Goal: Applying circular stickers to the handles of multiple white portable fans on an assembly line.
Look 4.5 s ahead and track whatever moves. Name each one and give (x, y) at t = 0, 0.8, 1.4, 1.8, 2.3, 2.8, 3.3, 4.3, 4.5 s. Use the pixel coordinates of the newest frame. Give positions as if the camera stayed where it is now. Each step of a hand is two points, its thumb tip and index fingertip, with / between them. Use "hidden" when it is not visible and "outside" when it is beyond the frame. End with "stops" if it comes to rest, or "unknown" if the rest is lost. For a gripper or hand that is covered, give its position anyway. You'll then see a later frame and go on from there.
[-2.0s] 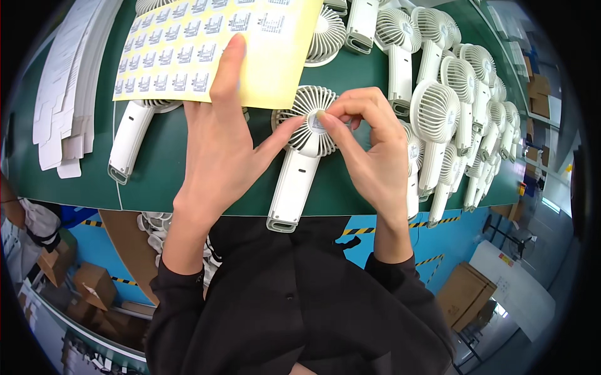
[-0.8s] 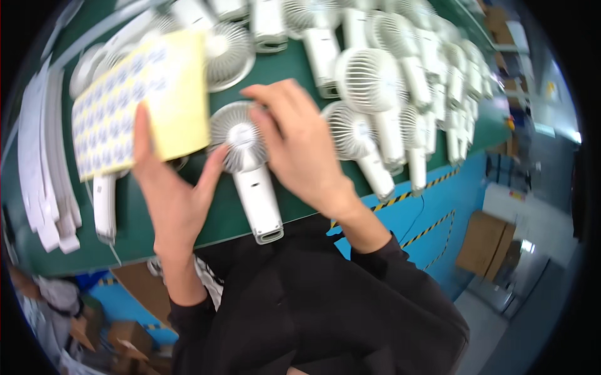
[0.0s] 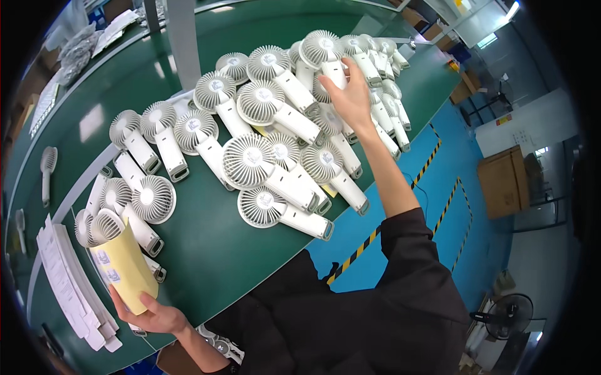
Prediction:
yellow sticker sheet: (124, 267) (88, 319) (98, 308) (94, 309) (92, 313) (116, 228) (139, 223) (123, 280) (127, 272)
white portable fan: (48, 172) (48, 172) (65, 151) (64, 122) (95, 219) (150, 287) (151, 274) (203, 246) (209, 249)
left hand: (135, 298)/(108, 291) (119, 324)/(105, 326) (128, 316)/(110, 315) (120, 313)/(103, 313) (118, 319)/(99, 307) (184, 284)/(179, 262) (174, 291)/(157, 262) (132, 317)/(107, 303) (158, 308)/(135, 292)
right hand: (318, 80)/(341, 59) (136, 101)/(135, 92) (59, 160)/(70, 143) (64, 132)/(75, 126) (120, 222)/(124, 212) (190, 302)/(170, 290) (187, 305)/(168, 273) (216, 267)/(219, 252) (221, 267)/(222, 252)

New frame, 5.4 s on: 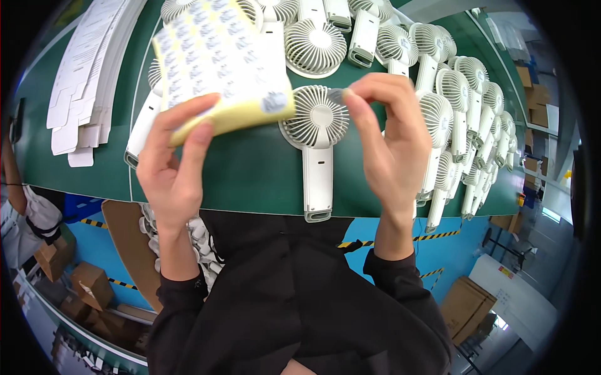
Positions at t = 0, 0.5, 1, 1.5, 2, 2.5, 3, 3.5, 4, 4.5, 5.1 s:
yellow sticker sheet: (224, 67) (202, 68) (204, 69) (203, 64) (178, 87) (167, 81) (126, 102) (152, 70) (150, 60) (152, 63) (352, 43)
white portable fan: (317, 146) (317, 146) (317, 146) (318, 143) (316, 142) (506, 128) (507, 126) hidden hidden hidden hidden
white portable fan: hidden hidden hidden hidden outside outside outside outside outside outside (288, 109)
round label sticker: (336, 96) (323, 118) (322, 118) (321, 112) (310, 116) (515, 120) hidden hidden hidden hidden hidden
left hand: (207, 126)/(210, 102) (188, 114)/(186, 93) (186, 116)/(183, 94) (186, 114)/(184, 92) (136, 125)/(133, 101) (124, 116)/(123, 94) (82, 157)/(80, 127) (173, 117)/(161, 90) (173, 107)/(158, 75) (169, 106)/(168, 70) (326, 155)/(327, 111)
right hand: (344, 108)/(352, 100) (334, 118)/(337, 112) (334, 117)/(338, 110) (327, 110)/(332, 87) (307, 180)/(350, 133) (496, 124)/(508, 135) (509, 126)/(514, 130) outside outside outside (308, 189)/(286, 148)

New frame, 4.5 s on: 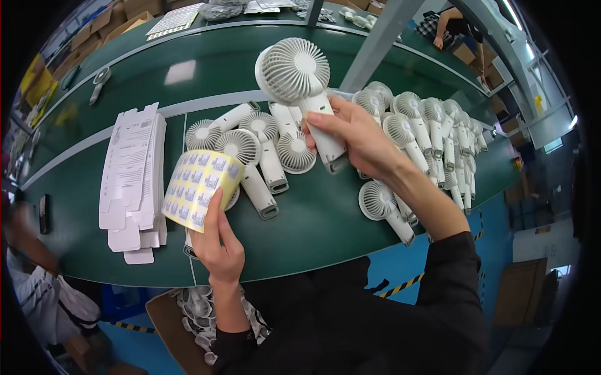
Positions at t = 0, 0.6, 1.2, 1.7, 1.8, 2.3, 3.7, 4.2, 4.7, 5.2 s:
yellow sticker sheet: (201, 187) (311, 153) (218, 198) (243, 194) (249, 194) (252, 198) (204, 205) (204, 203) (188, 205) (187, 204)
white portable fan: (308, 97) (293, 199) (357, 193) (326, 192) (326, 196) (322, 212) (322, 212) (322, 212) (322, 212) (347, 176)
round label sticker: hidden hidden hidden hidden hidden (293, 203) (316, 192) (315, 192) (320, 192) (351, 165)
left hand: (219, 214)/(214, 191) (319, 215)/(313, 193) (184, 232)/(170, 199) (226, 225)/(208, 194) (236, 225)/(221, 195) (267, 235)/(255, 215) (201, 224)/(189, 211) (200, 221)/(189, 209) (194, 226)/(175, 213) (227, 225)/(200, 209)
right hand: (309, 115)/(304, 116) (316, 235)/(298, 220) (329, 212)/(328, 196) (333, 204)/(326, 207) (332, 209)/(326, 211) (331, 220)/(338, 205) (319, 189)/(320, 184) (319, 190)/(320, 186) (330, 187)/(333, 167) (353, 204)/(359, 168)

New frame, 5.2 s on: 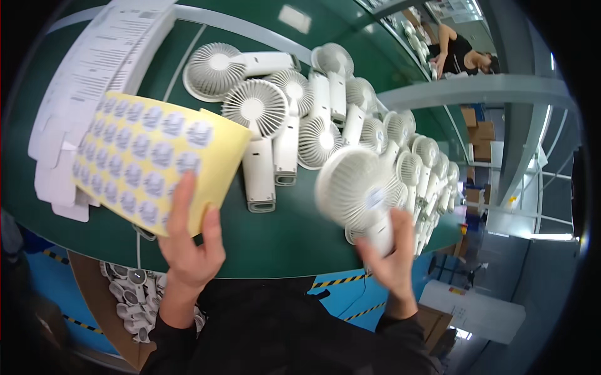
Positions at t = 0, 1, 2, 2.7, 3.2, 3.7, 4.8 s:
yellow sticker sheet: (158, 161) (184, 147) (177, 139) (172, 138) (171, 145) (166, 151) (170, 154)
left hand: (204, 207)/(178, 178) (207, 199)/(202, 169) (206, 191)/(194, 156) (201, 191)/(191, 155) (207, 194)/(196, 160) (199, 198)/(193, 168) (198, 202)/(198, 183)
right hand: (355, 233)/(378, 202) (381, 215)/(383, 197) (275, 227)/(279, 222) (327, 240)/(346, 219) (427, 224)/(432, 221) (267, 236)/(270, 224) (267, 233)/(270, 220)

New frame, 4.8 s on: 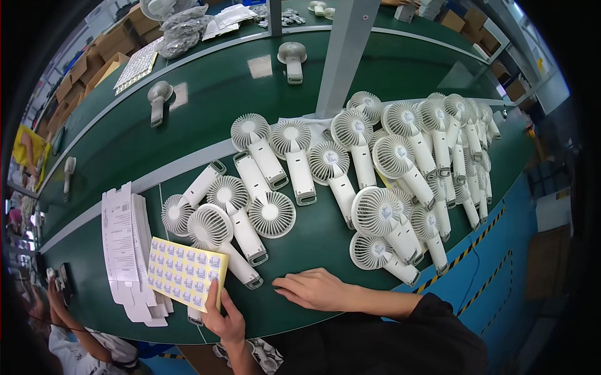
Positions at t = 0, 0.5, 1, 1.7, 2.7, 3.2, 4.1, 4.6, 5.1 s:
yellow sticker sheet: (186, 274) (187, 273) (184, 274) (188, 271) (192, 269) (189, 270) (249, 238) (224, 279) (166, 318)
white portable fan: (159, 100) (159, 100) (159, 100) (159, 100) (201, 84) (189, 81) (225, 373) (288, 373) (277, 338)
left hand: (221, 292)/(212, 282) (224, 293)/(215, 283) (221, 289)/(212, 278) (226, 290)/(217, 281) (234, 293)/(227, 280) (231, 289)/(225, 277) (293, 303)/(273, 263) (331, 302)/(323, 283) (189, 327)/(171, 318)
right hand: (281, 294)/(280, 283) (283, 294)/(280, 284) (280, 290)/(276, 281) (229, 176)/(226, 170) (207, 94)/(215, 89) (197, 87)/(211, 83) (285, 320)/(263, 285) (315, 311)/(309, 296) (282, 277)/(282, 257)

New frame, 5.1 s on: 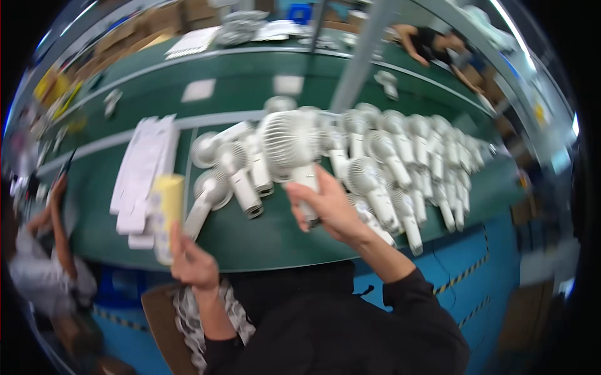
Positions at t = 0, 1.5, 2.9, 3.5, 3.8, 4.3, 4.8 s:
yellow sticker sheet: (167, 217) (157, 216) (161, 216) (161, 217) (160, 218) (187, 172) (265, 134)
white portable fan: (295, 164) (292, 136) (269, 140) (251, 133) (277, 140) (243, 123) (253, 144)
left hand: (183, 235)/(172, 219) (197, 231)/(187, 212) (199, 225)/(188, 209) (202, 228)/(191, 210) (197, 229)/(188, 212) (218, 194)/(209, 170) (285, 167)/(279, 160)
right hand: (288, 185)/(290, 179) (280, 176)/(293, 165) (271, 161)/(272, 156) (270, 166)/(278, 159) (298, 174)/(302, 171) (258, 173)/(261, 158) (272, 208)/(255, 175)

